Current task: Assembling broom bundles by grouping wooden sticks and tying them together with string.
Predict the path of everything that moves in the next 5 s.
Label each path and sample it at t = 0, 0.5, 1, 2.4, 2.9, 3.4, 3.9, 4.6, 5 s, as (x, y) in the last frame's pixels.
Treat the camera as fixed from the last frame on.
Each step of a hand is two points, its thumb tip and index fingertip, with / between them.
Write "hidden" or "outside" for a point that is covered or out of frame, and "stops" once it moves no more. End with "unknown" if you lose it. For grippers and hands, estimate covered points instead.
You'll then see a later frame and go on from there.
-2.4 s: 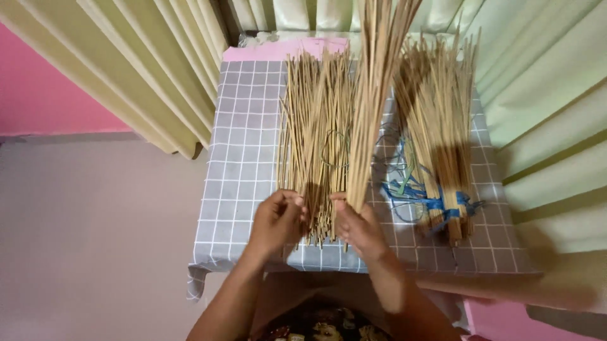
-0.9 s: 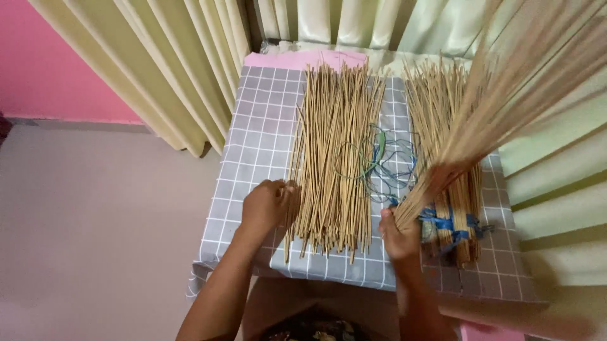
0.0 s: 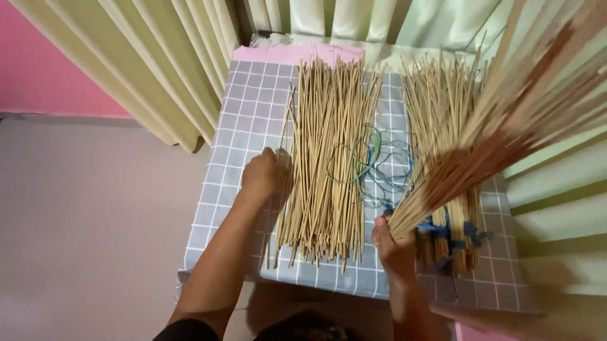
bundle of wooden sticks: (488, 137) (488, 131) (484, 130) (395, 95) (469, 141) (424, 125) (513, 133) (167, 181) (194, 173)
single wooden stick: (279, 170) (271, 163) (265, 161) (333, 170) (315, 152) hidden hidden hidden hidden
left hand: (280, 168)/(270, 165) (269, 161)/(264, 168) (268, 163)/(268, 165) (330, 192)/(338, 198) (322, 196)/(335, 192) (342, 221)/(328, 183) (442, 258)/(443, 230) (288, 209)/(290, 233) (301, 209)/(296, 226)
right hand: (380, 220)/(379, 228) (377, 219)/(377, 238) (378, 218)/(376, 234) (305, 231)/(315, 210) (325, 230)/(324, 220) (327, 261)/(329, 248) (360, 263)/(367, 260) (313, 262)/(310, 254) (316, 253)/(321, 250)

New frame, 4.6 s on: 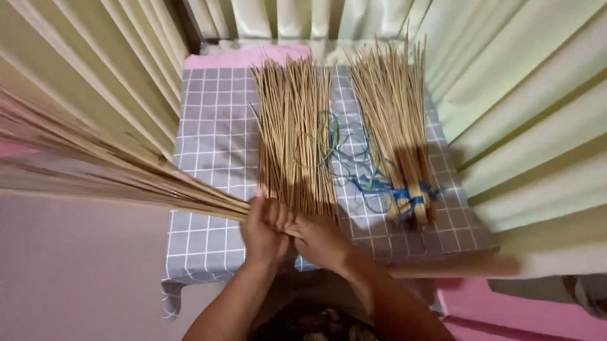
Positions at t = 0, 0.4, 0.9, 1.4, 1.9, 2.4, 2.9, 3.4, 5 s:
bundle of wooden sticks: (142, 180) (168, 170) (159, 181) (151, 187) (231, 114) (157, 208) (120, 218) (110, 213) (121, 123)
green string: (326, 142) (326, 142) (326, 142) (326, 142) (326, 142) (326, 142) (326, 142) (319, 129) (220, 101)
left hand: (263, 190)/(269, 212) (275, 189)/(273, 206) (248, 188)/(259, 217) (264, 233)/(263, 254) (279, 228)/(258, 201) (275, 233)/(285, 231) (231, 191)/(227, 202) (222, 178)/(212, 186) (242, 105)/(224, 96)
right hand: (294, 236)/(290, 230) (296, 230)/(300, 226) (307, 201)/(294, 194) (285, 274)/(285, 265) (298, 228)/(308, 242) (281, 270)/(281, 264) (301, 166)/(300, 159) (306, 151)/(299, 149) (241, 28)/(219, 31)

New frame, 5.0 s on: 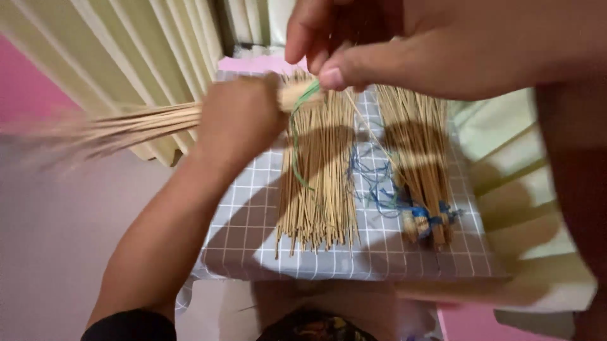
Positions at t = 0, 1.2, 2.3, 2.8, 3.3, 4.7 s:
bundle of wooden sticks: (171, 118) (157, 31) (128, 76) (116, 105) (259, 162) (271, 168)
green string: (298, 112) (255, 3) (203, 33) (279, 118) (308, 222) (344, 194)
left hand: (284, 112)/(268, 101) outside outside/(207, 27) (273, 91)/(259, 97) (346, 200)/(337, 197) (350, 145)/(353, 141)
right hand: (325, 46)/(299, 45) (534, 250)/(549, 229) unknown

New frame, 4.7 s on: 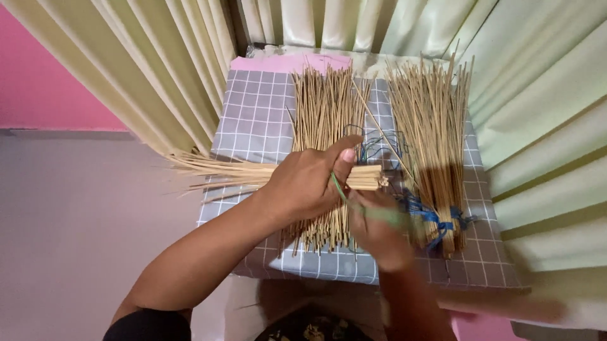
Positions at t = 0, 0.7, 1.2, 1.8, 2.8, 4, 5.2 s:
bundle of wooden sticks: (270, 175) (241, 183) (224, 178) (233, 187) (222, 188) (206, 178) (199, 177)
green string: (349, 201) (354, 189) (341, 204) (349, 208) (337, 211) (319, 199) (318, 204)
left hand: (349, 154)/(357, 148) (353, 175)/(343, 174) (339, 196)/(333, 193) (351, 200)/(334, 200) (342, 187)/(332, 189) (323, 176)/(315, 180) (318, 186)/(311, 185)
right hand: (347, 201)/(347, 205) (359, 155)/(357, 156) (355, 180)/(349, 186) (369, 189)/(357, 189) (350, 218)/(350, 216) (354, 211)/(332, 208) (345, 212)/(329, 207)

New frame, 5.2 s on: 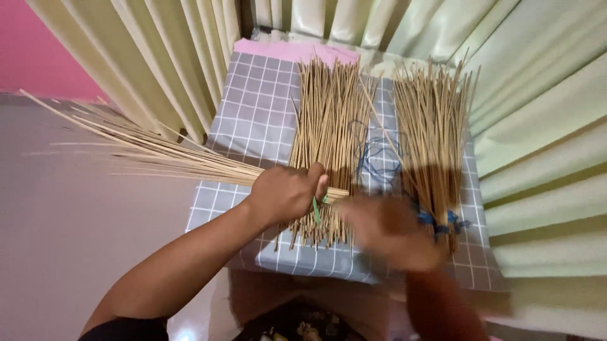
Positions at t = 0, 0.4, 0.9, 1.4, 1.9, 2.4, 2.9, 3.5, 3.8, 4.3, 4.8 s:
bundle of wooden sticks: (199, 163) (202, 155) (211, 157) (238, 170) (221, 164) (227, 169) (196, 173) (190, 208) (194, 186) (363, 149) (339, 152)
green string: (320, 201) (321, 187) (327, 203) (328, 205) (337, 209) (334, 220) (330, 208) (314, 204) (333, 223) (341, 225) (349, 226)
left hand: (323, 182)/(314, 181) (325, 168)/(313, 165) (334, 190)/(322, 180) (333, 194)/(321, 188) (344, 196)/(330, 188) (340, 204)/(325, 199) (330, 193)/(319, 192) (319, 191)/(305, 200) (323, 207)/(309, 211) (371, 241)/(368, 232) (344, 236)/(350, 221)
right hand: (346, 210)/(330, 204) (310, 244)/(297, 239) (319, 228)/(302, 212) (325, 224)/(312, 222) (348, 195)/(333, 187) (348, 202)/(338, 193) (350, 209)/(339, 209) (318, 226)/(313, 236) (329, 231)/(337, 219) (359, 261)/(352, 265) (349, 236)/(340, 233)

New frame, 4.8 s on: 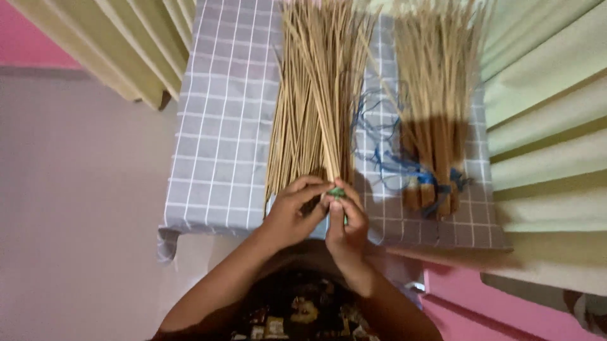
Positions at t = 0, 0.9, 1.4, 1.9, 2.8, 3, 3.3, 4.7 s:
bundle of wooden sticks: (321, 109) (316, 111) (321, 115) (323, 116) (326, 118) (327, 115) (326, 118) (455, 112)
green string: (336, 193) (325, 194) (329, 202) (319, 205) (327, 209) (329, 199) (340, 200) (475, 189)
left hand: (329, 205)/(335, 189) (313, 196)/(316, 195) (325, 198)/(334, 193) (316, 202)/(315, 190) (319, 204)/(330, 202) (317, 195)/(322, 201) (317, 188)/(320, 198) (254, 181)/(256, 173)
right hand: (336, 204)/(327, 201) (320, 202)/(323, 191) (332, 195)/(327, 184) (327, 200)/(320, 197) (329, 201)/(326, 200) (343, 205)/(341, 204) (358, 198)/(366, 201) (464, 191)/(469, 170)

